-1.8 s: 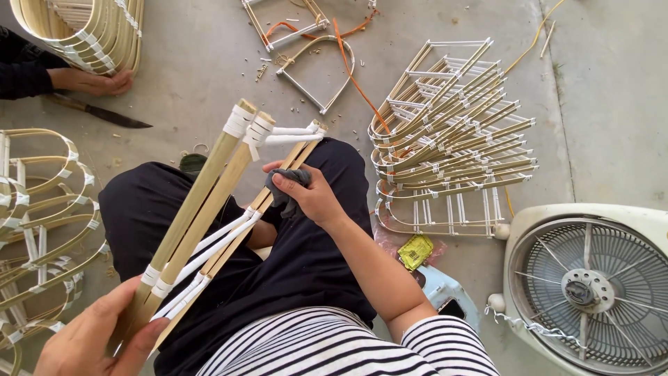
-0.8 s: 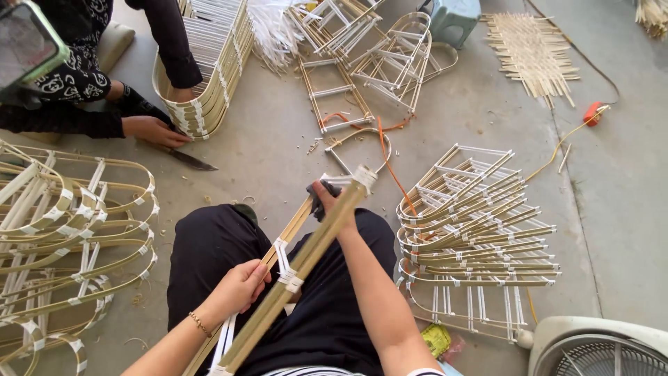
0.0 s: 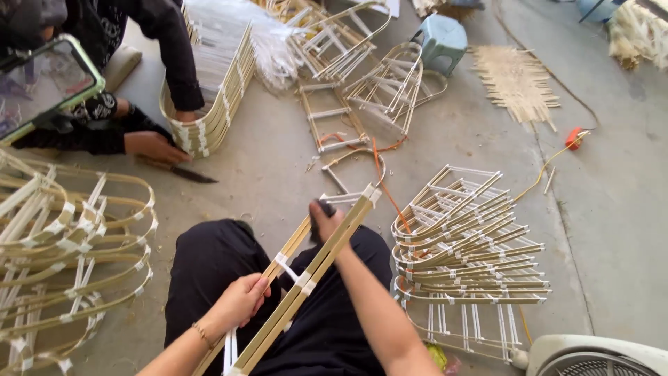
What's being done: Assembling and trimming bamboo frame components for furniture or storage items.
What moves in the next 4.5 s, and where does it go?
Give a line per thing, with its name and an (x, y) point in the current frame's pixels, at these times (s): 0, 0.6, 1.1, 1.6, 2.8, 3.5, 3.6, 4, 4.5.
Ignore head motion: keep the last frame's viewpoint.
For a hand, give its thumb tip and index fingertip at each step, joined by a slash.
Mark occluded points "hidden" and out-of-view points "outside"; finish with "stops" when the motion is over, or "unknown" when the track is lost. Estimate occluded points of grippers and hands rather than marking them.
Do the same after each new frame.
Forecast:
U-shaped bamboo frame pair with white rungs: (292, 280) (294, 270) (289, 272) (285, 273) (263, 232) (307, 222) (309, 220) (297, 211) (346, 199)
dark gray cloth: (322, 217) (311, 228) (312, 227) (294, 242) (293, 277) (298, 233) (295, 269) (310, 235) (339, 229)
left hand: (265, 279)/(265, 297) (267, 277)/(267, 294) (263, 275)/(263, 292) (261, 274)/(261, 291) (262, 261)/(268, 274) (261, 277)/(270, 272) (260, 277)/(268, 267) (256, 281)/(263, 269) (276, 284)/(284, 274)
right hand: (307, 210)/(308, 219) (299, 220)/(305, 220) (297, 217)/(300, 223) (289, 227)/(292, 226) (293, 252)/(282, 250) (294, 225)/(293, 228) (290, 229)/(290, 228) (296, 227)/(296, 226) (318, 220)/(314, 221)

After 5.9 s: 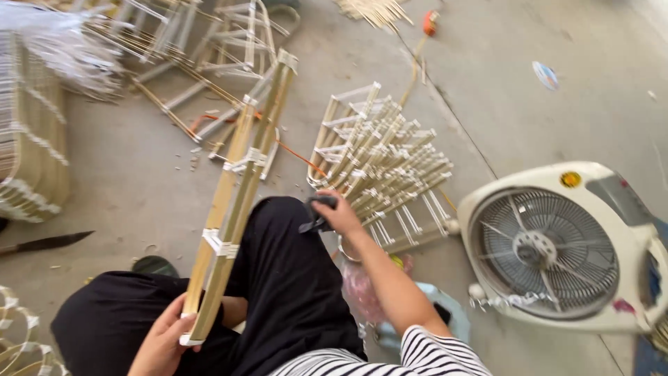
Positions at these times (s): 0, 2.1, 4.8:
U-shaped bamboo frame pair with white rungs: (235, 198) (248, 176) (258, 164)
dark gray cloth: (319, 211) (369, 283) (369, 283)
right hand: (311, 213)/(313, 201) (282, 259)/(286, 257) (281, 256)/(283, 250)

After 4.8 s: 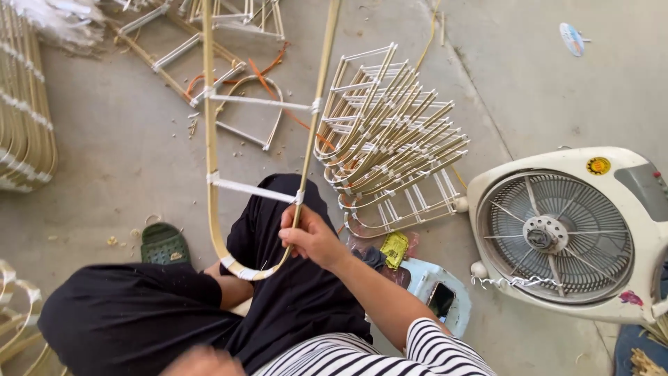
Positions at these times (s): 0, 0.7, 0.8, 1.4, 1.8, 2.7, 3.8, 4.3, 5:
U-shaped bamboo frame pair with white rungs: (263, 131) (191, 189) (190, 188) (197, 166) (187, 172) (207, 175) (19, 215) (12, 228) (12, 228)
left hand: (190, 374)/(175, 345) (171, 246)/(185, 243) (171, 248)/(185, 240) (154, 262)/(145, 247) (156, 266)/(153, 253) (180, 294)/(163, 276) outside (94, 295)/(80, 284) (131, 316)/(112, 305)
right hand: (283, 234)/(286, 227) (227, 329)/(238, 316) (231, 331)/(242, 318) (253, 246)/(249, 224) (258, 258)/(243, 235) (253, 247)/(243, 228) (287, 219)/(279, 213) (333, 194)/(333, 189) (316, 176)/(322, 172)

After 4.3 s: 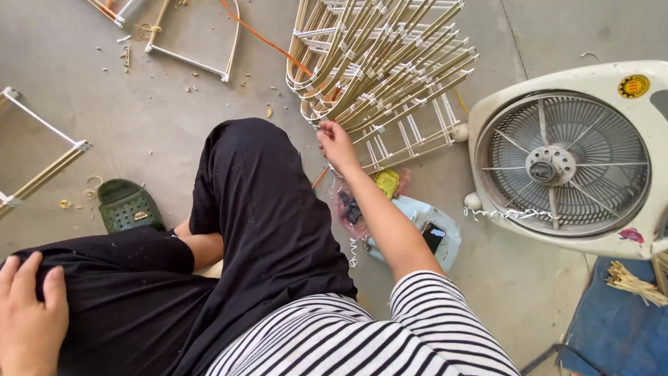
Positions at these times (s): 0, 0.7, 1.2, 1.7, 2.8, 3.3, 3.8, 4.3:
U-shaped bamboo frame pair with white rungs: hidden (307, 24) (136, 113) (125, 178) (68, 233) (101, 222) (133, 212) (178, 239)
left hand: (63, 280)/(44, 271) (107, 300)/(82, 293) (99, 245)/(138, 219) (58, 306)/(109, 319) (103, 298)/(122, 278) outside/(0, 267) (76, 322)/(71, 302) (153, 364)/(122, 350)
right hand: (317, 132)/(317, 125) (296, 112)/(303, 106) (234, 253)/(237, 238) (219, 167)/(195, 140) (160, 310)/(127, 273) (224, 244)/(210, 227) (228, 212)/(208, 188) (237, 157)/(209, 140)

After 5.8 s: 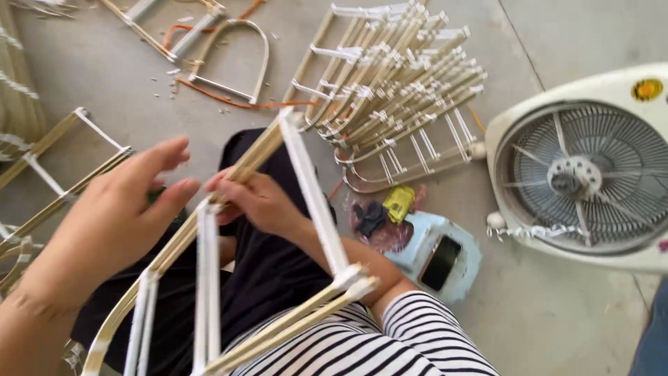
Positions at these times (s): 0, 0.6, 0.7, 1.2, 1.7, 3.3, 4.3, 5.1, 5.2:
U-shaped bamboo frame pair with white rungs: (224, 287) (171, 244) (202, 248) (122, 320) (116, 332) hidden outside (197, 370) (191, 368)
red-handled pruning shears: hidden (334, 219) (334, 219) hidden hidden (324, 188) (283, 240) (269, 243) (267, 236)
left hand: (189, 193)/(189, 157) (186, 201)/(191, 175) (199, 219)/(203, 188) (244, 292)/(239, 286) (246, 307)/(239, 293) unknown
right hand: (224, 182)/(210, 187) (337, 174)/(335, 173) (321, 182)/(318, 184) (262, 271)/(268, 283) (255, 289)/(266, 290) (341, 199)/(339, 184) (306, 278)/(288, 246) (284, 268)/(269, 237) (284, 255)/(274, 233)

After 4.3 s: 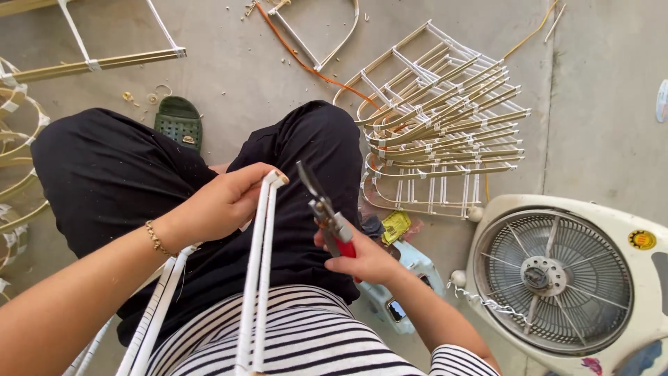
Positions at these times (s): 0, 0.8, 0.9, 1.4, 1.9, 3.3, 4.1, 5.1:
U-shaped bamboo frame pair with white rungs: (193, 308) (203, 301) (201, 296) (165, 228) (191, 297) (210, 306) (211, 298) (187, 200)
red-handled pruning shears: (329, 219) (314, 215) (312, 207) (327, 153) (348, 168) (308, 227) (317, 219) (380, 203)
left hand: (270, 190)/(284, 182) (280, 191)/(292, 189) (282, 190)/(294, 189) (144, 123)/(148, 69) (276, 198)/(281, 203) (275, 203)/(283, 205) (279, 200)/(293, 198) (223, 112)/(231, 92)
right hand: (332, 264)/(323, 225) (312, 245)/(311, 208) (314, 232)/(314, 207) (297, 198)/(293, 163) (325, 216)/(325, 176) (315, 250)/(313, 231) (327, 258)/(331, 202) (360, 219)/(374, 202)

